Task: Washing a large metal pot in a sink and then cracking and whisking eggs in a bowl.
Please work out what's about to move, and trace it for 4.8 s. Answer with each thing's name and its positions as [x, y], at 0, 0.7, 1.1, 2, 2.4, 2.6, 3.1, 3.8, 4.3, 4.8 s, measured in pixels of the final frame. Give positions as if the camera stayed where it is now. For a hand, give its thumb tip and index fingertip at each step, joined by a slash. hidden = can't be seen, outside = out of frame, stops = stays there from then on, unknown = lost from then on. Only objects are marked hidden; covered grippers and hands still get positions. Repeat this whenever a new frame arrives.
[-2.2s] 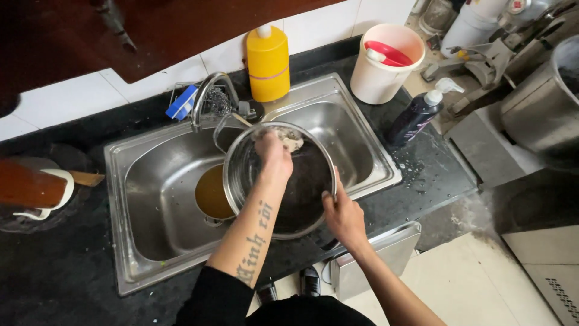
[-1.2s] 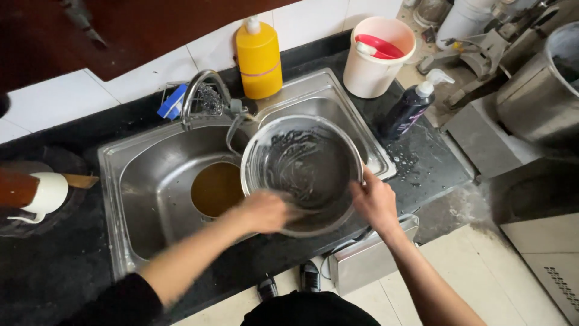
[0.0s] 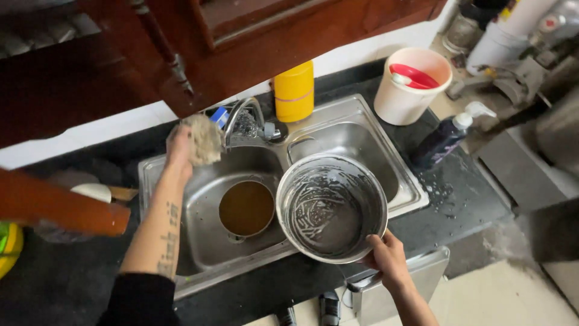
large steel pot: [331, 209] [231, 208] [209, 204] [210, 189] [206, 201] [214, 196] [208, 207] [215, 207] [212, 201] [197, 210]
beige dishcloth: [202, 139] [226, 133] [238, 129] stops
left hand: [190, 129]/[194, 129] [191, 217]/[186, 216] [165, 212]/[165, 213] [173, 186]/[168, 188] [169, 185]/[162, 182] [180, 177]/[171, 171] [237, 157]/[244, 162] [225, 184]/[219, 176] [185, 232]/[178, 232] [207, 163]/[202, 166]
right hand: [371, 239]/[366, 239] [279, 207]/[281, 206] [285, 141]/[286, 140] [275, 136]/[273, 129] [243, 216]/[246, 226] [248, 214]/[250, 219] [246, 189]/[255, 196] [226, 167]/[233, 173] [251, 188]/[257, 195] [235, 242]/[226, 245]

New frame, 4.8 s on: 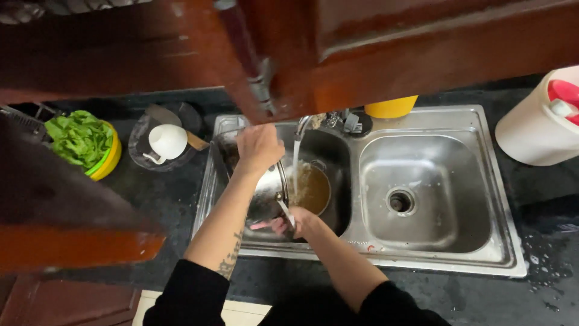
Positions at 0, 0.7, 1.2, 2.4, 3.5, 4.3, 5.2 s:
large steel pot: [253, 181] [261, 179] [261, 185] [261, 190] [289, 200] [331, 200] [255, 186]
left hand: [275, 140]/[270, 141] [249, 152]/[249, 149] [236, 154]/[235, 152] [253, 151]/[249, 146] [299, 147]/[298, 144] [299, 209]/[293, 205] [278, 146]/[273, 151]
right hand: [279, 220]/[270, 220] [285, 206]/[282, 211] [270, 225]/[281, 214] [284, 213]/[279, 219] [313, 215]/[312, 226] [369, 193]/[380, 203] [296, 230]/[303, 230]

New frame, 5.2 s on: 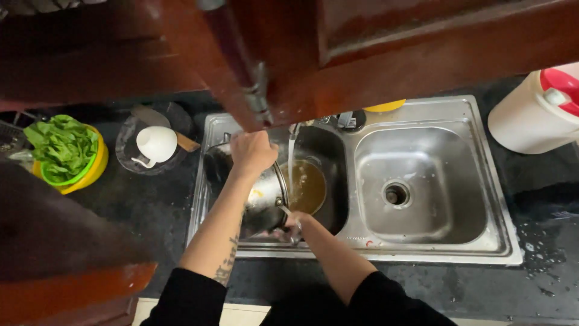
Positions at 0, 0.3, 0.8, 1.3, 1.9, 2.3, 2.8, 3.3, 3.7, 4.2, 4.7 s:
large steel pot: [247, 186] [245, 183] [264, 172] [258, 186] [263, 168] [272, 175] [268, 194] [273, 177] [255, 173] [281, 176] [295, 174]
left hand: [269, 144]/[264, 149] [267, 141]/[265, 141] [243, 159]/[229, 139] [250, 148]/[249, 139] [299, 140]/[300, 148] [236, 179]/[231, 170] [215, 167]/[217, 161] [215, 172]/[217, 169] [240, 170]/[245, 144] [270, 185]/[252, 151] [278, 178]/[286, 150]
right hand: [291, 227]/[298, 227] [279, 199]/[280, 198] [298, 192]/[302, 179] [289, 194]/[292, 195] [309, 175]/[313, 177] [317, 176]/[319, 181] [315, 179]/[323, 187] [313, 182]/[313, 184] [285, 165]/[290, 174] [315, 146]/[299, 147] [348, 147]/[304, 147]

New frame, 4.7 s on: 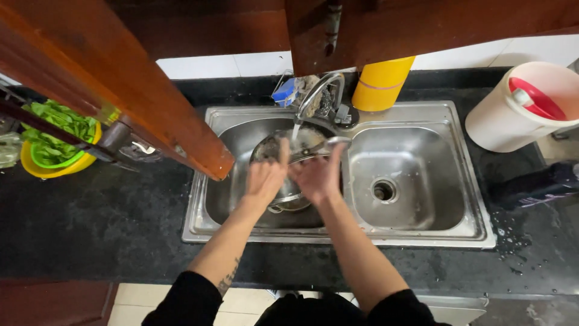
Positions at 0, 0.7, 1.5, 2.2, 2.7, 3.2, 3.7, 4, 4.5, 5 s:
large steel pot: [293, 166] [298, 163] [258, 173] [259, 192] [248, 169] [269, 178] [257, 173] [255, 179] [240, 175] [247, 169]
left hand: [277, 170]/[285, 143] [280, 157]/[284, 134] [225, 174]/[220, 170] [237, 154]/[238, 152] [228, 171]/[192, 146] [239, 209]/[242, 212] [216, 180]/[207, 178] [217, 191]/[208, 194] [225, 149]/[219, 148] [280, 140]/[266, 127]
right hand: [342, 142]/[301, 142] [311, 136]/[301, 138] [288, 119]/[289, 128] [284, 170]/[289, 173] [281, 193]/[281, 195] [341, 135]/[344, 133] [345, 113]/[345, 121] [323, 138]/[317, 149] [270, 205]/[269, 206] [259, 208]/[251, 210]

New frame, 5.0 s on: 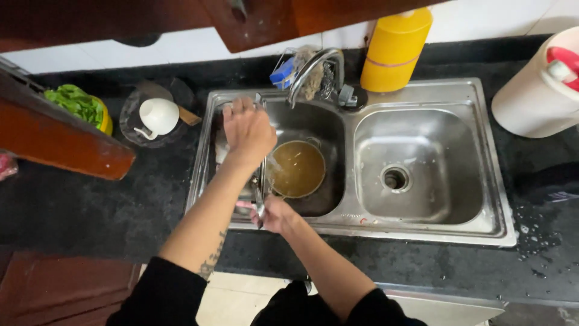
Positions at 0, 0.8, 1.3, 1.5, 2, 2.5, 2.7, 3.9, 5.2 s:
large steel pot: [242, 158] [204, 151] [216, 150] [211, 150] [203, 151] [167, 157] [166, 157] [201, 173] outside
left hand: [272, 129]/[258, 115] [232, 125]/[234, 125] [219, 137]/[221, 114] [216, 152]/[216, 146] [138, 180]/[128, 151] [130, 180]/[126, 155] [130, 184]/[128, 160] [144, 180]/[151, 170] [42, 151]/[53, 140]
right hand: [258, 198]/[249, 199] [239, 197]/[229, 202] [249, 107]/[232, 111] [242, 109]/[232, 114] [255, 132]/[247, 133] [214, 125]/[228, 128] [206, 121]/[221, 125] [215, 114]/[220, 122] outside

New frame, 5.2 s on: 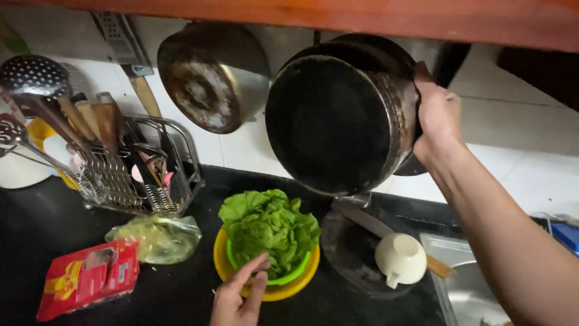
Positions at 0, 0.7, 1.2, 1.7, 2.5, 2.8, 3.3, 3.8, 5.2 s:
large steel pot: [344, 118] [328, 101] [319, 122] [319, 122] [319, 122] [319, 122] [319, 122] [319, 122] hidden
white cup-shaped bowl with handle: [401, 259] [401, 259] [401, 259] [401, 259] [401, 259] [404, 255] [404, 247] outside outside
left hand: [263, 271]/[267, 254] [252, 270]/[260, 253] [271, 301]/[275, 281] outside outside [426, 280]/[409, 248] [423, 249]/[391, 225] outside/[508, 290] outside
right hand: [416, 64]/[408, 76] [394, 68]/[389, 77] [393, 158]/[381, 154] outside outside outside outside outside unknown

